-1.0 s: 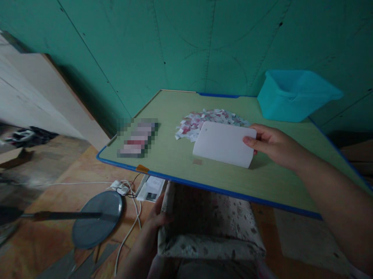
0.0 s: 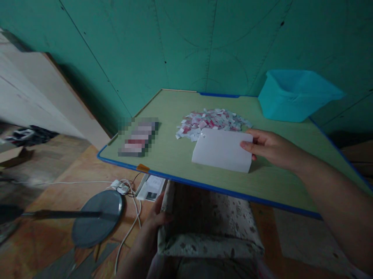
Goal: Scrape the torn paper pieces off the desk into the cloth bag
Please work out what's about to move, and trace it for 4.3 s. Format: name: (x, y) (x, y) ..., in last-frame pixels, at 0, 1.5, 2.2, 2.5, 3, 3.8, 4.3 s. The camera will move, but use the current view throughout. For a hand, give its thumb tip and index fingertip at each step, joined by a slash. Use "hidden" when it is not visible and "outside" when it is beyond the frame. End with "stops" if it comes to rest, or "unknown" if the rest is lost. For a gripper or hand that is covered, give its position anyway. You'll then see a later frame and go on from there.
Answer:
white plastic scraper: (223, 150) (222, 147) (218, 163) (218, 163) (222, 140) (210, 159) (214, 154)
patterned cloth bag: (209, 222) (210, 222) (210, 222) (210, 222) (210, 222) (200, 218) (201, 219)
small pink paper scrap: hidden (193, 168) (192, 174) (192, 177) hidden hidden hidden
left hand: (173, 216)/(169, 195) (172, 216)/(167, 197) (174, 216)/(170, 194) (174, 217)/(170, 195) (173, 217)/(171, 193) (163, 214)/(162, 192) (166, 217)/(162, 195)
right hand: (238, 145)/(238, 146) (238, 144)/(239, 145) (233, 157)/(234, 158) (233, 156)/(234, 158) (238, 140)/(240, 142) (223, 153)/(226, 154) (227, 148)/(232, 150)

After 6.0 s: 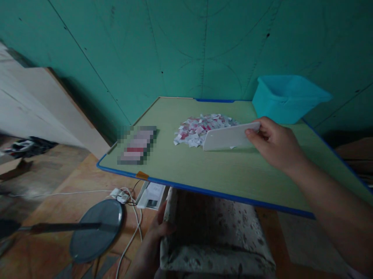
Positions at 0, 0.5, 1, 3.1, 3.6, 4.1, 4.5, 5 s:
white plastic scraper: (231, 137) (230, 140) (225, 143) (254, 118) (244, 126) (239, 131) (234, 140) (233, 144)
patterned cloth bag: (216, 234) (216, 234) (215, 233) hidden hidden (225, 235) (227, 237) (229, 238)
pile of torn paper pieces: (204, 128) (204, 128) (204, 128) (204, 128) (212, 127) (207, 128) stops
right hand: (246, 132)/(248, 132) (245, 134)/(248, 134) (239, 139)/(245, 142) (272, 118)/(272, 118) (259, 125)/(261, 127) (254, 128)/(257, 130) (250, 133)/(250, 135) (249, 137)/(248, 139)

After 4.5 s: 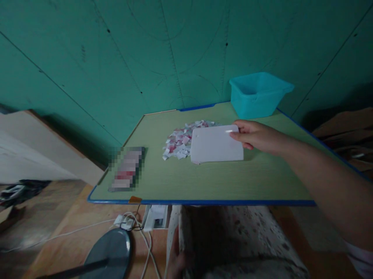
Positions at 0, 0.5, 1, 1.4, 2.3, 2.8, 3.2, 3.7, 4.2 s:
white plastic scraper: (217, 144) (217, 149) (218, 154) (218, 152) (225, 153) (230, 145) (231, 137) (212, 146) (213, 146)
right hand: (230, 135)/(230, 136) (229, 139)/(229, 141) (229, 144)/(227, 144) (229, 142)/(228, 142) (233, 142)/(233, 143) (238, 135)/(240, 135) (242, 128)/(241, 127) (225, 140)/(225, 140) (225, 140)/(225, 140)

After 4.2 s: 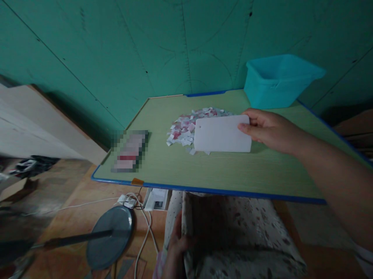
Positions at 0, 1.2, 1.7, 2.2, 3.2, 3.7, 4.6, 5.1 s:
white plastic scraper: (223, 134) (220, 137) (220, 139) (224, 139) (216, 147) (233, 130) (228, 132) (234, 128)
patterned cloth bag: (237, 235) hidden hidden hidden (224, 233) stops
right hand: (237, 128)/(237, 128) (233, 130)/(234, 130) (234, 132)/(234, 131) (236, 131)/(237, 132) (235, 141)/(235, 142) (245, 116)/(244, 119) (241, 120)/(242, 125) (246, 114)/(247, 118)

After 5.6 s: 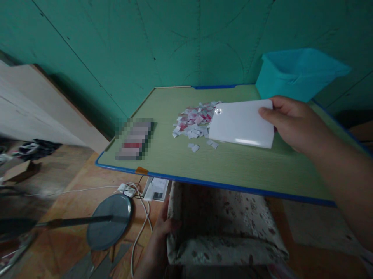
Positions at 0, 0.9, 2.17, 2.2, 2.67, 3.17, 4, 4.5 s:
white plastic scraper: (242, 123) (236, 145) (223, 162) (223, 162) (235, 115) (224, 141) (237, 131) (252, 121)
patterned cloth bag: (223, 225) (224, 225) (227, 225) (227, 225) (228, 226) (228, 226) (231, 228) (231, 229)
pile of torn paper pieces: (198, 120) (210, 120) (210, 120) (210, 120) (210, 120) (210, 120) (210, 120) (204, 119)
left hand: (176, 221)/(174, 194) (178, 221)/(174, 198) (181, 222)/(178, 193) (181, 223)/(178, 193) (185, 221)/(179, 192) (186, 219)/(180, 193) (186, 221)/(183, 192) (186, 221)/(181, 194)
right hand: (257, 110)/(256, 116) (246, 128)/(246, 132) (243, 159)/(252, 160) (243, 158)/(251, 159) (252, 114)/(258, 118) (238, 139)/(243, 142) (251, 126)/(256, 133) (264, 119)/(266, 124)

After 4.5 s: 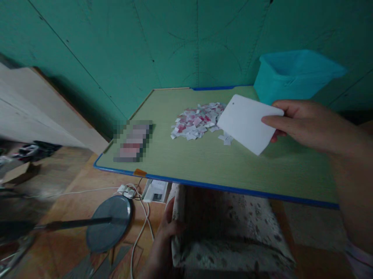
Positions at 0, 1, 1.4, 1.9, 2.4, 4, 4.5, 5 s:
white plastic scraper: (249, 123) (228, 121) (231, 126) (228, 123) (229, 129) (229, 120) (241, 124) (237, 127)
patterned cloth bag: (230, 231) (224, 224) (223, 222) (222, 220) (221, 217) hidden hidden hidden
pile of torn paper pieces: (201, 121) (196, 117) (200, 112) (199, 113) (199, 115) (198, 115) (202, 114) (200, 112)
right hand: (262, 121)/(264, 126) (243, 123)/(245, 126) (248, 123)/(248, 129) (244, 124)/(243, 128) (246, 124)/(245, 130) (247, 116)/(251, 126) (255, 113)/(263, 123) (254, 113)/(261, 124)

